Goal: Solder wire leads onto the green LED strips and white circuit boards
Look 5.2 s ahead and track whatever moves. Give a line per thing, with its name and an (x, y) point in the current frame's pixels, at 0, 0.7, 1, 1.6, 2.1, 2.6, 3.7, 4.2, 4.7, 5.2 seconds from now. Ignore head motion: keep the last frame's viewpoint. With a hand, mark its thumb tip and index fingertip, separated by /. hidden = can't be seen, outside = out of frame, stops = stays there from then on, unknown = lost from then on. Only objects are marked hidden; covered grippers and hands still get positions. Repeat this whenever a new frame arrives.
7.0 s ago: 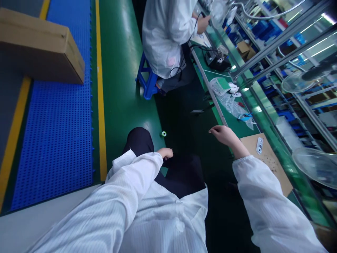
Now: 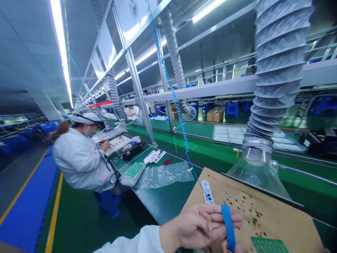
white oval circuit board: (208, 193) (208, 193) (210, 206) (214, 219) stops
thin solder wire: hidden hidden hidden outside (210, 204) (208, 206) (208, 212) (209, 214) (208, 209) (207, 210)
left hand: (216, 248)/(235, 216) (213, 202)/(215, 193) (209, 219)/(216, 207) outside (205, 202)/(203, 204) (203, 203)/(201, 202) (203, 205)/(200, 205) (203, 208)/(200, 208) (203, 203)/(200, 203) (203, 205)/(199, 205)

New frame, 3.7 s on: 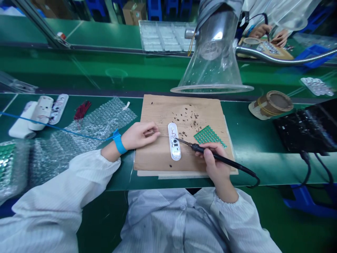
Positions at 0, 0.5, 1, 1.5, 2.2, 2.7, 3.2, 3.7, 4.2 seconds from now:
black soldering iron: (210, 153) (211, 153) (214, 152) (208, 153) (220, 154) (218, 170) (218, 170) (217, 169) (216, 169)
thin solder wire: (164, 136) (166, 138) (164, 135) (164, 136) (166, 140) (168, 150) stops
left hand: (158, 134)/(155, 135) (160, 136)/(156, 138) (158, 132)/(155, 135) (158, 134)/(155, 136) (162, 138)/(161, 138) (162, 146)/(159, 145) (162, 147)/(160, 147) stops
right hand: (204, 148)/(200, 147) (204, 148)/(201, 147) (210, 148)/(204, 147) (200, 150)/(198, 146) (220, 150)/(211, 150) (218, 164)/(210, 164) (217, 165)/(209, 165) (216, 165)/(208, 164) (214, 165)/(207, 164)

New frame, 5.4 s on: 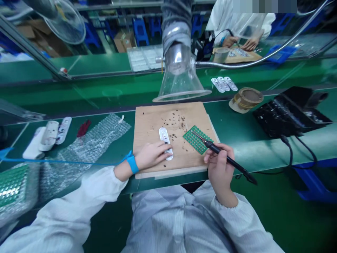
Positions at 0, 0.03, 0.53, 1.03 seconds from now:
white oval circuit board: (166, 143) (166, 143) (141, 87) (134, 83)
black soldering iron: (220, 153) (222, 152) (226, 156) (261, 141)
left hand: (169, 154)/(170, 149) (169, 154)/(170, 150) (143, 97)/(146, 97) (159, 116)/(159, 118)
right hand: (221, 151)/(215, 147) (222, 151)/(216, 147) (225, 151)/(220, 145) (262, 134)/(255, 130)

